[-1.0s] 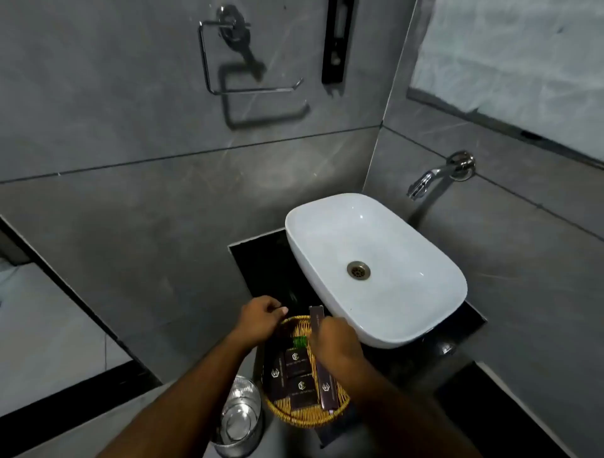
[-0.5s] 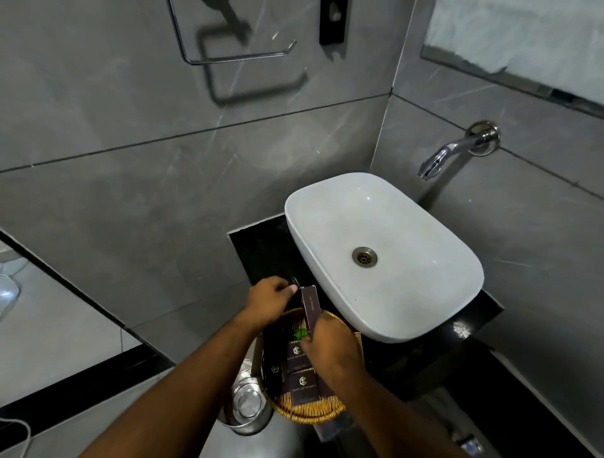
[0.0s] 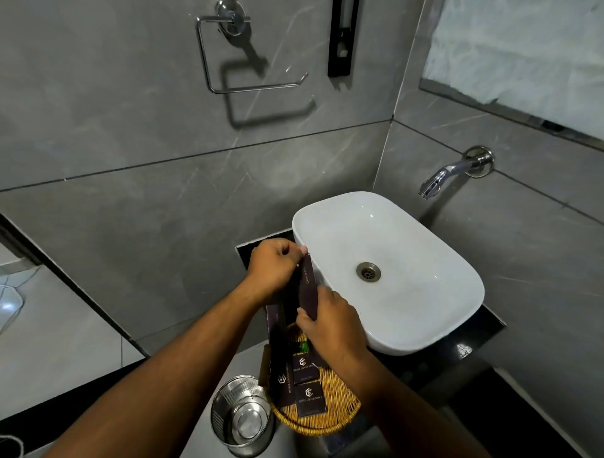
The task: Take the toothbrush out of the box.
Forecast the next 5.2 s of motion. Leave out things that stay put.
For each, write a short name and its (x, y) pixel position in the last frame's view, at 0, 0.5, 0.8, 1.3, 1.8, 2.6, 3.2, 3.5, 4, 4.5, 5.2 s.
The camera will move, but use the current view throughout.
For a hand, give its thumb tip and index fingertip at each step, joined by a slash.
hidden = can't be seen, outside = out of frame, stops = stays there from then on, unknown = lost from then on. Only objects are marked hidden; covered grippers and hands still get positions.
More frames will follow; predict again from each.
long dark brown toothbrush box: (309, 295) (302, 286) (285, 296) (288, 283) (283, 290) (294, 299) (301, 302) (307, 304) (308, 304) (302, 295) (279, 279)
small toothpaste tube: hidden hidden hidden hidden hidden hidden (338, 348) (334, 362) (330, 357) (329, 343) (342, 342)
left hand: (303, 246)/(298, 265) (315, 259)/(313, 248) (296, 275)/(298, 265) (299, 291)/(291, 291) (275, 295)/(277, 288) (297, 290)/(280, 281) (295, 294)/(285, 292) (308, 301)/(291, 292) (308, 297)/(293, 287) (295, 314)/(281, 290) (253, 274)/(264, 268)
right hand: (297, 304)/(312, 292) (295, 295)/(310, 277) (307, 270)/(313, 252) (323, 234)/(315, 236) (323, 291)/(314, 287) (318, 303)/(308, 302) (323, 293)/(306, 316) (326, 291)/(299, 316) (326, 289)/(300, 315) (320, 295)/(313, 300) (325, 306)/(323, 307)

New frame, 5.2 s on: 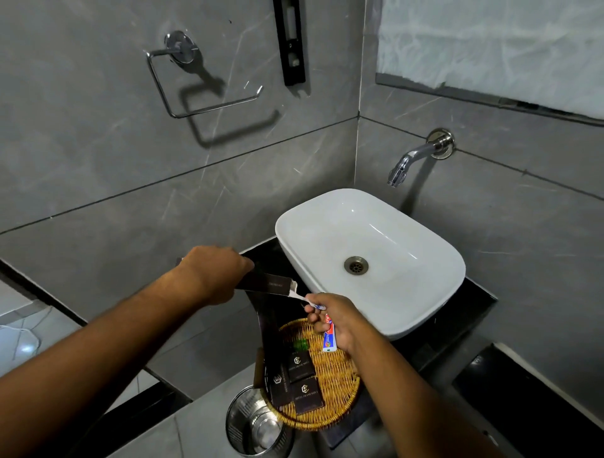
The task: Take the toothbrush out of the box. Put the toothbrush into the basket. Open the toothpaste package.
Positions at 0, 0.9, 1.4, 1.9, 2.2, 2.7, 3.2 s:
long dark brown toothbrush box: (253, 280) (221, 361) (230, 384) (240, 409) stops
white toothbrush: (302, 298) (303, 316) (292, 318) (321, 353) (325, 366) stops
small toothpaste tube: (328, 334) (339, 339) (326, 339) (347, 346) (340, 347) (321, 327) (310, 348)
left hand: (230, 280)/(242, 274) (232, 380)/(221, 367) (289, 333)/(288, 314) (323, 341)/(319, 351) (312, 336)/(316, 341) (325, 347)/(321, 351) (314, 366)/(314, 369)
right hand: (308, 302)/(306, 303) (313, 291)/(319, 302) (291, 297)/(294, 305) (325, 296)/(321, 297) (326, 297)/(312, 300) (324, 287)/(302, 297) (307, 353)/(314, 355)

